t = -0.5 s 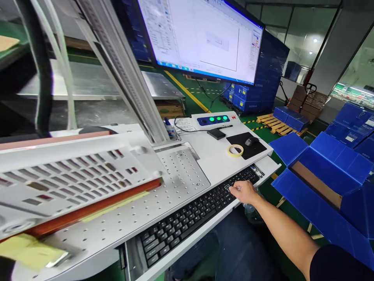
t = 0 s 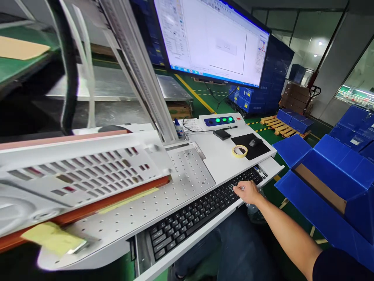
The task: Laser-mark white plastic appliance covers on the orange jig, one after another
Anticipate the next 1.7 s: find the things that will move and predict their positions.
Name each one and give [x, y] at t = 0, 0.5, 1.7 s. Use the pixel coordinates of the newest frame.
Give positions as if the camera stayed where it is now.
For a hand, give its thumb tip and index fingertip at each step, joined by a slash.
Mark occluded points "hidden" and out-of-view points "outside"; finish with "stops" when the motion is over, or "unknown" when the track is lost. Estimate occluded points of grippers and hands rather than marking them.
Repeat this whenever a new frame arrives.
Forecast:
white plastic appliance cover: [58, 183] [58, 183] outside
right hand: [234, 187]/[241, 193] [233, 185]/[239, 192] [140, 158]/[162, 148]

